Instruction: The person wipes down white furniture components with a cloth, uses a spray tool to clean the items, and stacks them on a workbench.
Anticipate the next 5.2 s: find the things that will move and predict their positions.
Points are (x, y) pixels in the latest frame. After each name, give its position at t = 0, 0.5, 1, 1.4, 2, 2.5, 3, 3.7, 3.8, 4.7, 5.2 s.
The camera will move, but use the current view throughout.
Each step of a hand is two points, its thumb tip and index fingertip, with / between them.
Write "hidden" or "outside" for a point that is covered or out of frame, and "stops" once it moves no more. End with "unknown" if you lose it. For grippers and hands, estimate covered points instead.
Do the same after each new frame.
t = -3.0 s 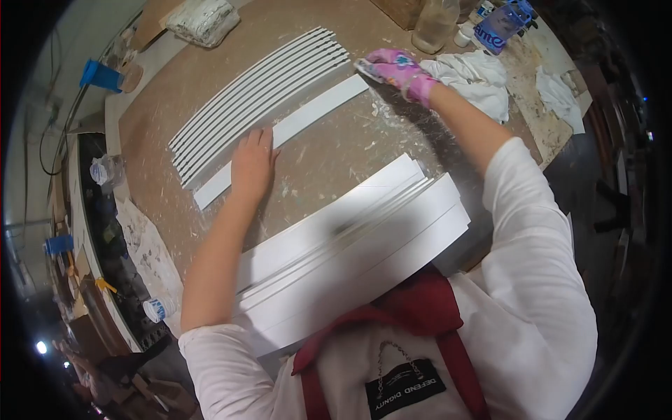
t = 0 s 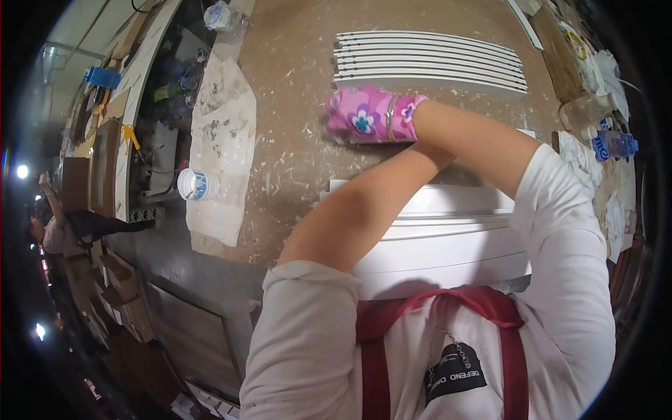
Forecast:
small folded wiping pad: (336, 130) (379, 78) (370, 85) (339, 88) (542, 140) (547, 153) (423, 103) (403, 76) (406, 77) (351, 121) (411, 95)
white furniture slat: hidden (417, 125) (413, 122) (400, 127) (453, 123) (455, 124) (405, 124) (416, 117) (418, 118) (489, 113) (496, 116)
right hand: (341, 126)/(338, 119) (395, 83)/(379, 64) (381, 89)/(367, 73) (354, 99)/(357, 93) (547, 140)/(546, 128) (549, 157)/(546, 147) (443, 111)/(432, 93) (420, 82)/(403, 60) (423, 83)/(406, 62) (363, 115)/(347, 109) (351, 103)/(341, 98)

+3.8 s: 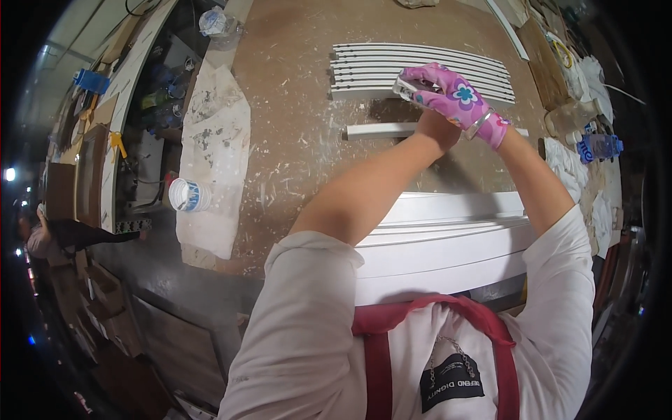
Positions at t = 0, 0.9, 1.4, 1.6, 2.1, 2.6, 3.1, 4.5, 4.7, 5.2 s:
small folded wiping pad: (405, 90) (347, 132) (408, 108) (436, 98) (503, 78) (558, 179) (538, 150) hidden (392, 72) (340, 133)
white furniture slat: (410, 129) (479, 124) (486, 126) (483, 125) (457, 124) (429, 205) (427, 210) stops
white furniture slat: (425, 90) (425, 90) (425, 90) (425, 90) (425, 90) (425, 90) (429, 105) (400, 134) (438, 115) (460, 121)
left hand: (461, 120)/(464, 108) (456, 136)/(456, 120) (456, 135)/(456, 118) (454, 136)/(455, 120) (443, 134)/(446, 118) (425, 219)/(441, 193) (415, 141)/(427, 109) (445, 128)/(450, 116) (438, 106)/(441, 98) (445, 135)/(448, 123)
right hand: (421, 96)/(405, 75) (360, 127)/(343, 120) (348, 115)/(338, 110) (343, 115)/(335, 108) (512, 91)/(505, 66) (563, 183)/(565, 167) (545, 150)/(541, 138) (365, 98)/(359, 89) (403, 79)/(390, 65) (344, 130)/(346, 117)

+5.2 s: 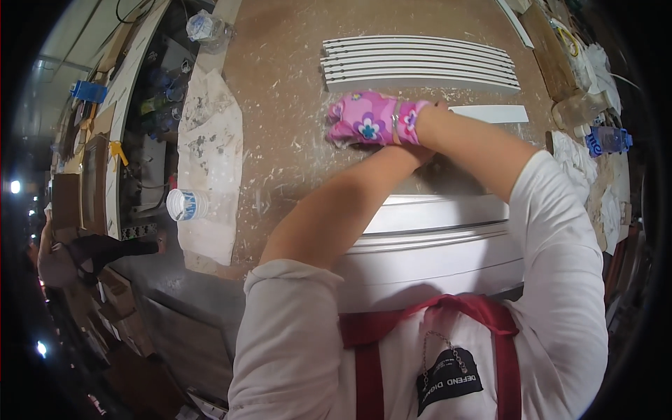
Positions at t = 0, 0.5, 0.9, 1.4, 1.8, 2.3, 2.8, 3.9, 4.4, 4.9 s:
small folded wiping pad: (334, 134) (520, 89) (514, 123) (551, 167) (540, 136) (513, 100) (518, 116) hidden (350, 78) (329, 135)
white furniture slat: (462, 113) (426, 130) (426, 127) (429, 180) (428, 208) stops
white furniture slat: (422, 83) (422, 83) (422, 83) (422, 83) (424, 71) (424, 96) (421, 106) (386, 138) (387, 118) (486, 116)
left hand: (446, 131)/(449, 118) (417, 144)/(429, 128) (411, 142)/(428, 126) (410, 201)/(438, 182) (412, 113)/(418, 81) (407, 111)/(416, 90) (405, 117)/(417, 98) (443, 128)/(450, 111) (430, 103)/(431, 96) (434, 122)/(436, 106)
right hand: (338, 131)/(339, 117) (524, 96)/(517, 80) (520, 125)/(515, 115) (556, 168)/(551, 153) (546, 138)/(540, 124) (519, 102)/(515, 94) (525, 117)/(520, 108) (326, 87)/(331, 85) (372, 81)/(353, 65) (332, 129)/(320, 122)

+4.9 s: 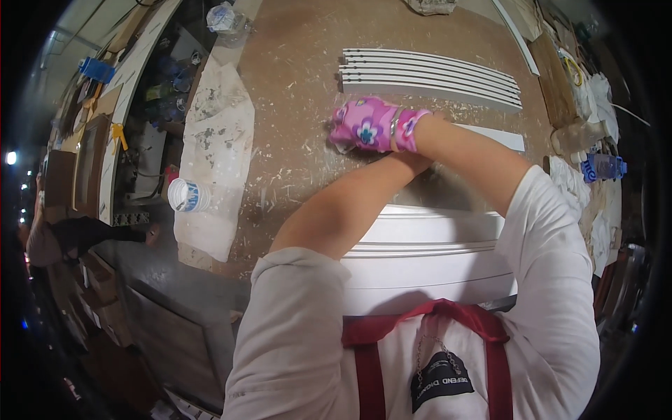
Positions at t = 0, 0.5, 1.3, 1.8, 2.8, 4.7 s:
small folded wiping pad: (339, 142) (497, 91) (541, 175) (541, 195) (510, 122) (512, 140)
white furniture slat: (488, 136) (447, 136) (428, 131) (422, 222) stops
white furniture slat: (436, 90) (436, 90) (436, 90) (436, 90) (427, 120) (419, 121)
left hand: (440, 138)/(443, 123) (437, 149)/(436, 129) (432, 146)/(434, 126) (435, 196)/(441, 176) (413, 136)/(419, 114) (421, 134)/(425, 114)
right hand: (344, 136)/(332, 128) (497, 102)/(490, 82) (544, 177)/(538, 164) (548, 196)/(545, 185) (514, 120)/(512, 114) (516, 139)/(516, 134)

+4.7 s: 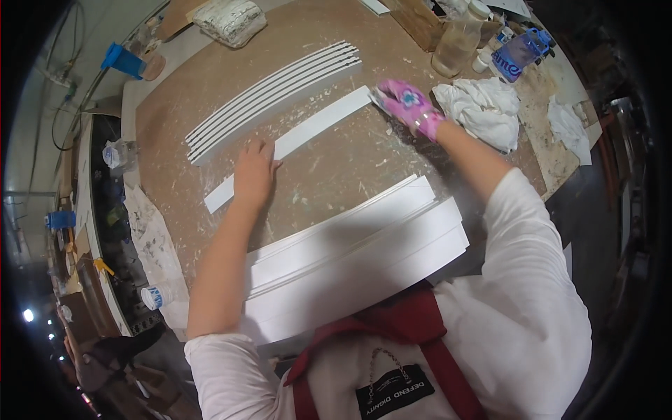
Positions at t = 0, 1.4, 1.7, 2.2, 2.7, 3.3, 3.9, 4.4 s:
small folded wiping pad: (380, 102) (205, 216) (263, 172) (424, 78) (412, 104) (379, 69) (256, 135) hidden
white furniture slat: (288, 143) (357, 106) (269, 164) (298, 181) (336, 234) stops
white furniture slat: (275, 98) (275, 98) (275, 98) (275, 98) (273, 96) (292, 124) (275, 164) (319, 141)
left hand: (278, 163)/(272, 143) (295, 151)/(295, 133) (290, 145)/(289, 128) (269, 220)/(266, 191) (270, 146)/(255, 114) (278, 144)/(273, 124) (307, 158)/(303, 142) (291, 134)/(289, 117)
right hand: (381, 98)/(384, 92) (214, 200)/(207, 204) (194, 177)/(198, 167) (430, 83)/(424, 64) (421, 104)/(414, 90) (378, 67)/(380, 62) (266, 144)/(254, 129) (217, 155)/(217, 140)

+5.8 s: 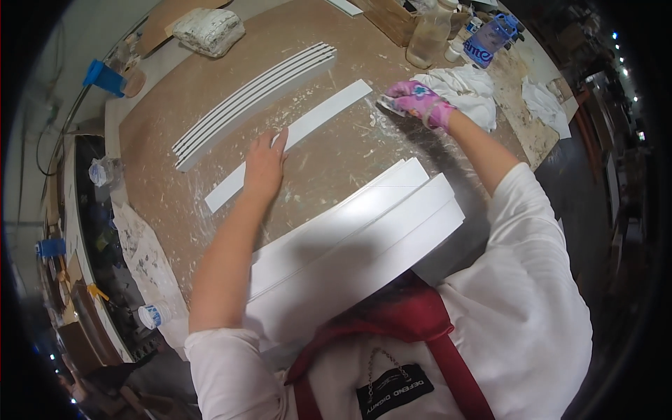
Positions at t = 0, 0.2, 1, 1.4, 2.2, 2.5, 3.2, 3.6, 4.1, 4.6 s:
small folded wiping pad: (390, 106) (410, 95) (408, 102) (361, 68) (231, 149) (237, 137) (254, 106) (264, 89) (356, 83) (426, 107)
white furniture slat: (291, 134) (280, 144) (332, 231) stops
white furniture slat: (257, 100) (257, 100) (262, 108) (271, 126) (251, 171) (348, 102) (304, 111) (284, 127) (274, 132) (296, 171)
left hand: (285, 155)/(285, 131) (270, 171)/(271, 144) (268, 150)/(255, 125) (261, 145)/(255, 126) (282, 150)/(278, 135) (292, 144)/(291, 126) (284, 142)/(282, 131) (272, 147)/(272, 130) (267, 153)/(266, 132) (261, 224)/(264, 191)
right hand: (389, 98)/(387, 92) (415, 90)/(406, 82) (417, 96)/(408, 88) (361, 62)/(357, 58) (236, 155)/(223, 148) (209, 195)/(205, 194) (204, 209)/(201, 202) (273, 86)/(261, 78) (361, 82)/(358, 76) (433, 105)/(423, 93)

